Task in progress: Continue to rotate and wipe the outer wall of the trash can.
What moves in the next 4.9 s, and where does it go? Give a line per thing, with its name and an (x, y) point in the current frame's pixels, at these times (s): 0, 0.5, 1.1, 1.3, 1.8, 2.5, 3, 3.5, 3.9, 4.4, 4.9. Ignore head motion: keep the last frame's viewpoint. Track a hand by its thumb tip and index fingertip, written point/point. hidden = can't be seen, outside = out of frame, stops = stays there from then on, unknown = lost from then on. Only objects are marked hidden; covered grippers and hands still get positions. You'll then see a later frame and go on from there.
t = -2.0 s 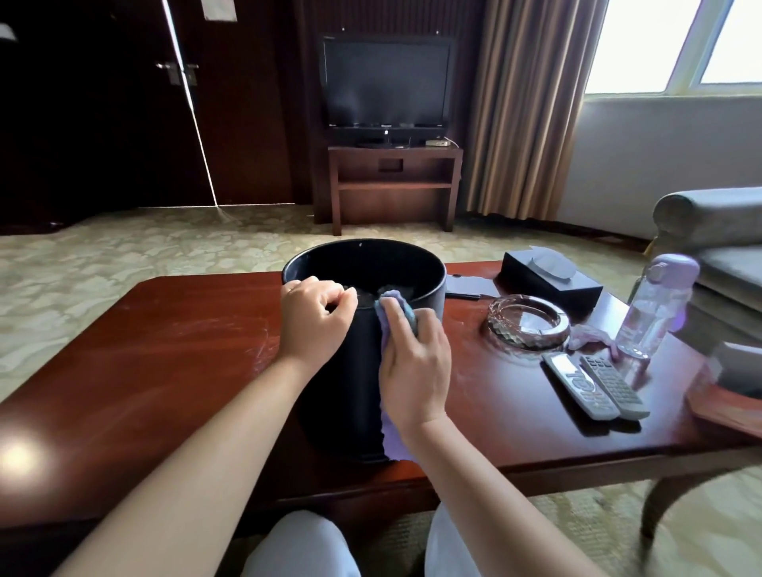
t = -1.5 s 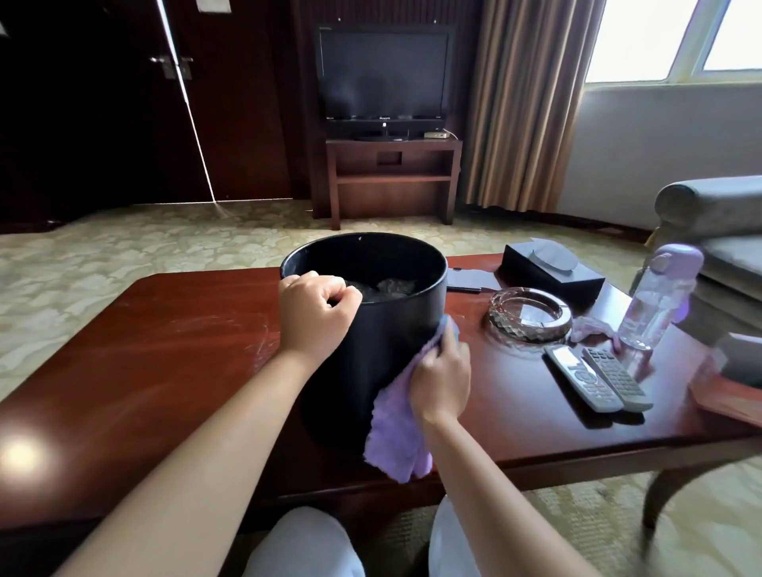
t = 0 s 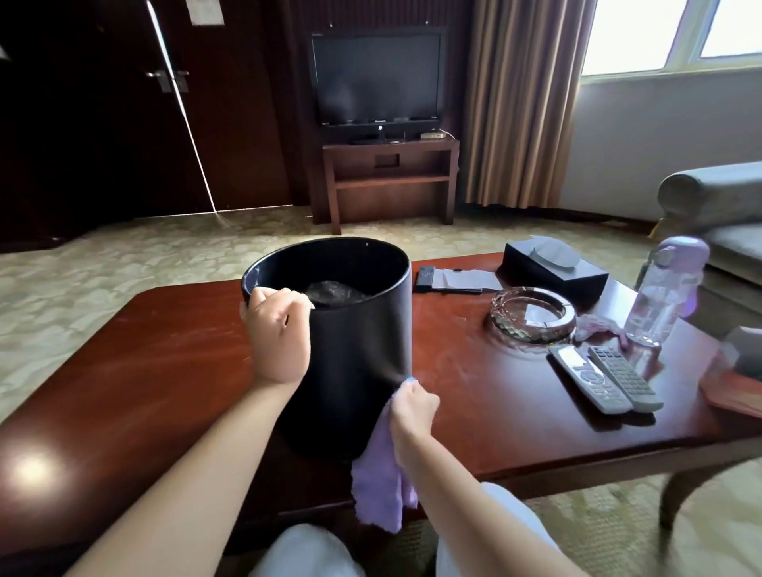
purple cleaning cloth: (383, 464) (381, 414) (384, 372) (387, 393) (355, 394) (385, 399) (375, 424) (387, 479) (385, 493) (421, 477) (352, 535)
left hand: (299, 295)/(304, 313) (326, 283)/(318, 323) (310, 279)/(315, 312) (286, 275)/(302, 281) (274, 274)/(291, 276) (324, 289)/(314, 322) stops
right hand: (411, 384)/(401, 392) (408, 327)/(395, 322) (381, 310)/(368, 292) (385, 312)/(378, 285) (342, 346)/(324, 301) (393, 321)/(381, 278) (385, 357)/(403, 320) (401, 422)/(395, 411) (405, 432)/(397, 417) (410, 401)/(395, 384) (381, 462)/(399, 434)

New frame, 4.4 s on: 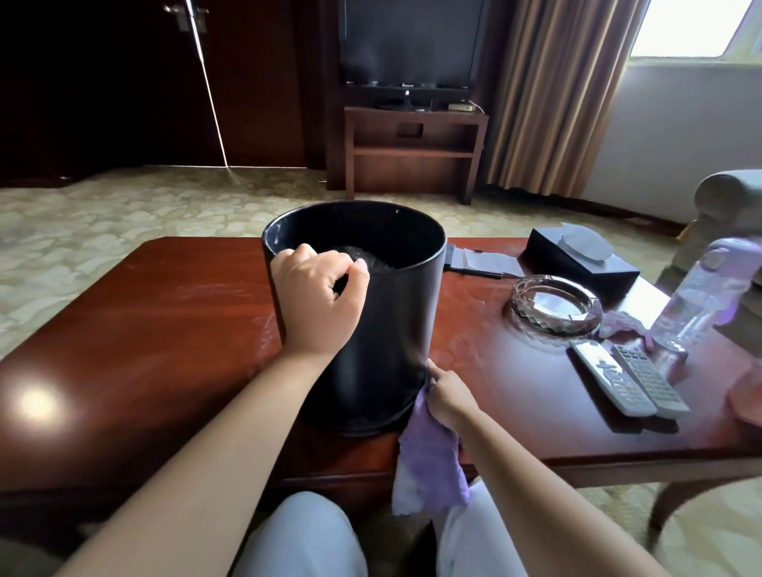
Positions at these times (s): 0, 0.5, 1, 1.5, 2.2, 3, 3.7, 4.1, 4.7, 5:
purple cleaning cloth: (429, 457) (356, 507) (405, 472) (385, 485) (355, 503) (377, 501) (383, 491) (382, 485) (406, 477) (409, 431)
left hand: (354, 256)/(339, 296) (357, 255)/(342, 292) (356, 253)/(340, 292) (356, 253)/(341, 289) (358, 251)/(340, 290) (359, 252)/(342, 290) (356, 252)/(341, 290) (357, 251)/(340, 289) (352, 254)/(330, 288) (396, 244)/(391, 281)
right hand: (425, 380)/(409, 361) (391, 438)/(410, 412) (426, 397)/(417, 397) (409, 409)/(403, 410) (342, 468)/(350, 467) (365, 445)/(368, 451) (398, 416)/(392, 416) (400, 409)/(399, 403) (435, 400)/(430, 391) (440, 342)/(437, 330)

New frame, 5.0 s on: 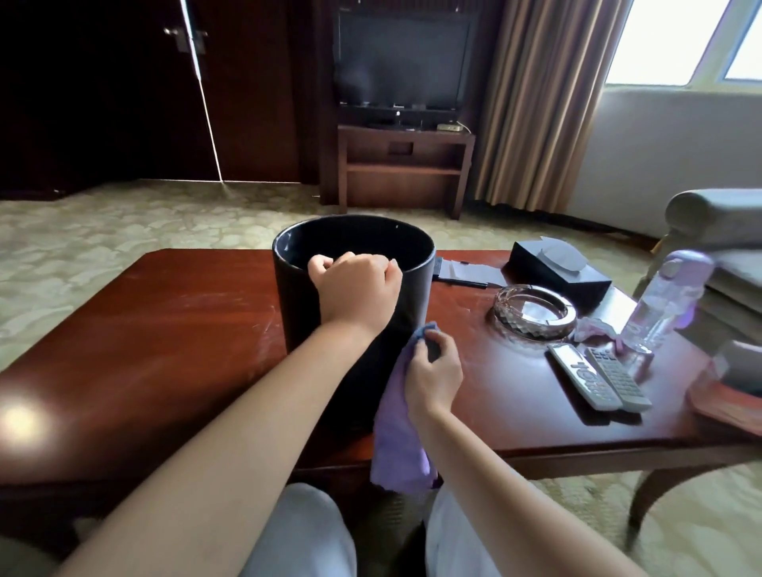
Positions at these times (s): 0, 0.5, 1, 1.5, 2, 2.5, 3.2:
purple cleaning cloth: (399, 422) (402, 412) (431, 351) (427, 333) (422, 360) (432, 356) (430, 336)
left hand: (387, 254)/(382, 286) (377, 261)/(358, 295) (360, 267)/(338, 296) stops
right hand: (426, 342)/(424, 331) (422, 358)/(407, 359) (441, 298)/(442, 279) (442, 271)/(441, 252) (441, 299)/(433, 281) (444, 266)/(425, 265) (440, 260)/(428, 254)

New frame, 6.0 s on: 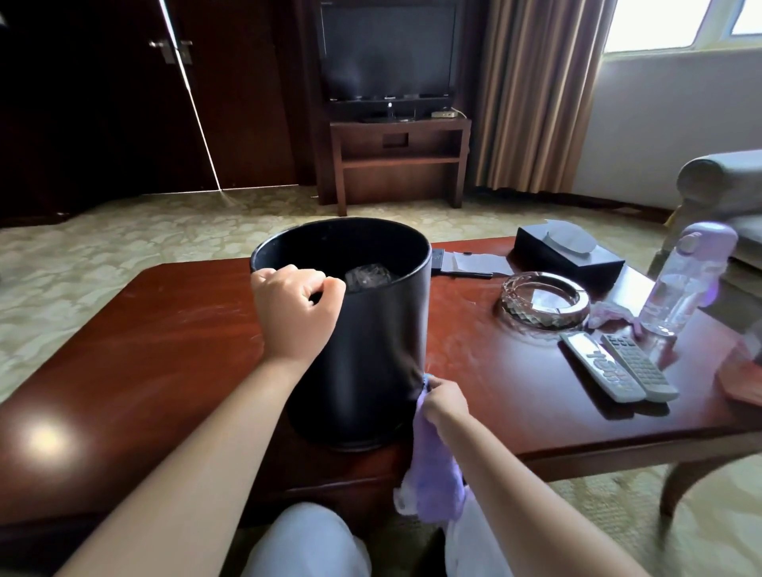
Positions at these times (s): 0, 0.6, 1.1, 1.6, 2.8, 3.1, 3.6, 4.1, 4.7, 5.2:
purple cleaning cloth: (431, 462) (421, 469) (413, 475) (367, 527) (410, 425) (418, 346) (410, 371) (416, 378) (422, 427) (430, 374)
left hand: (324, 278)/(307, 306) (323, 274)/(315, 306) (324, 273)/(311, 306) (325, 276)/(312, 306) (349, 270)/(329, 310) (345, 269)/(324, 305) (340, 264)/(322, 306) (339, 260)/(328, 308) (347, 264)/(329, 306) (398, 262)/(389, 299)

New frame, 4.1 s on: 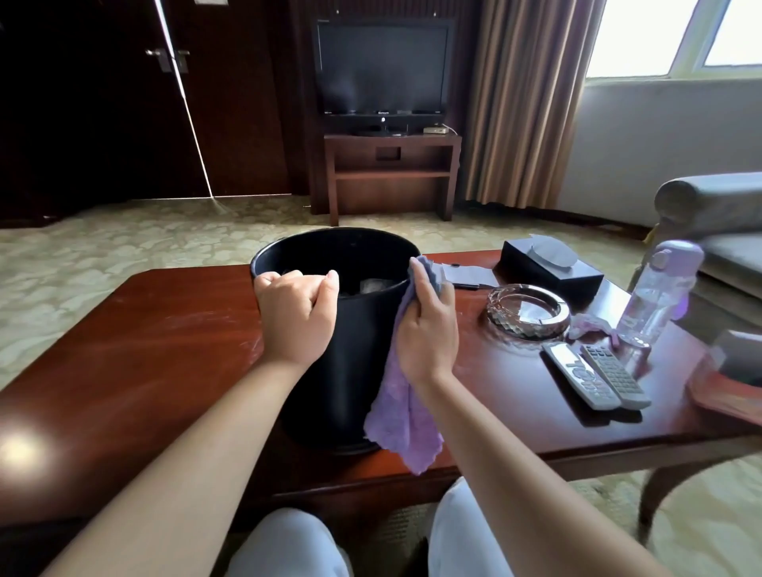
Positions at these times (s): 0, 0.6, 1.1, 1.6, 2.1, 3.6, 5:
purple cleaning cloth: (401, 383) (407, 433) (415, 380) (406, 366) (393, 427) (352, 475) (373, 473)
left hand: (329, 269)/(318, 314) (337, 272)/(319, 312) (385, 271)/(376, 306) (343, 267)/(329, 311) (327, 274)/(319, 314) stops
right hand: (418, 293)/(411, 256) (414, 370)/(403, 369) (421, 313)/(409, 288) (407, 316)/(418, 282) (381, 392)/(395, 362) (376, 434)/(380, 437) (393, 434)/(392, 438)

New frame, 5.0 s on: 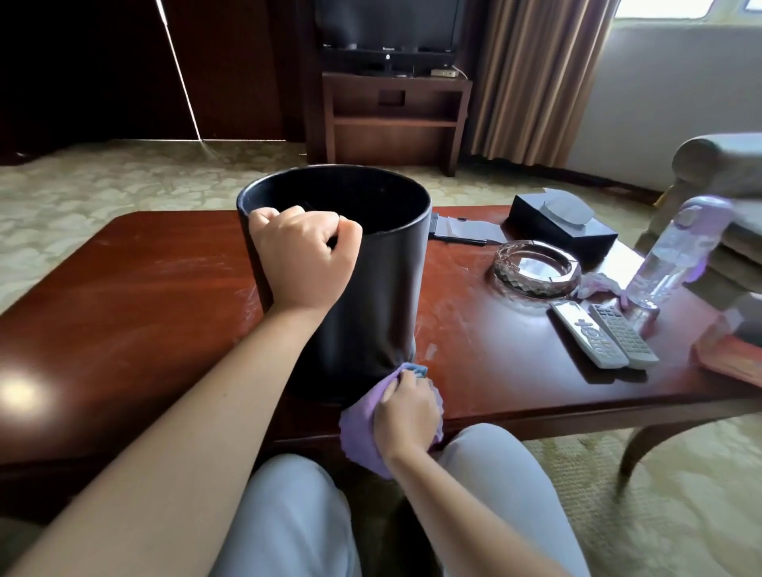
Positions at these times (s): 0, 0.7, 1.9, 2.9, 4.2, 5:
black trash can: (343, 283) (350, 281) (332, 274) (327, 270) (321, 269) (322, 265)
purple cleaning cloth: (375, 422) (408, 398) (413, 381) (362, 374) (371, 334) (369, 389)
left hand: (334, 216)/(325, 255) (330, 214)/(317, 249) (314, 211)/(307, 245) stops
right hand: (397, 385)/(395, 389) (433, 341)/(419, 344) (450, 351)/(446, 341) (396, 316)/(396, 320) (420, 246)/(412, 253) (400, 336)/(390, 332)

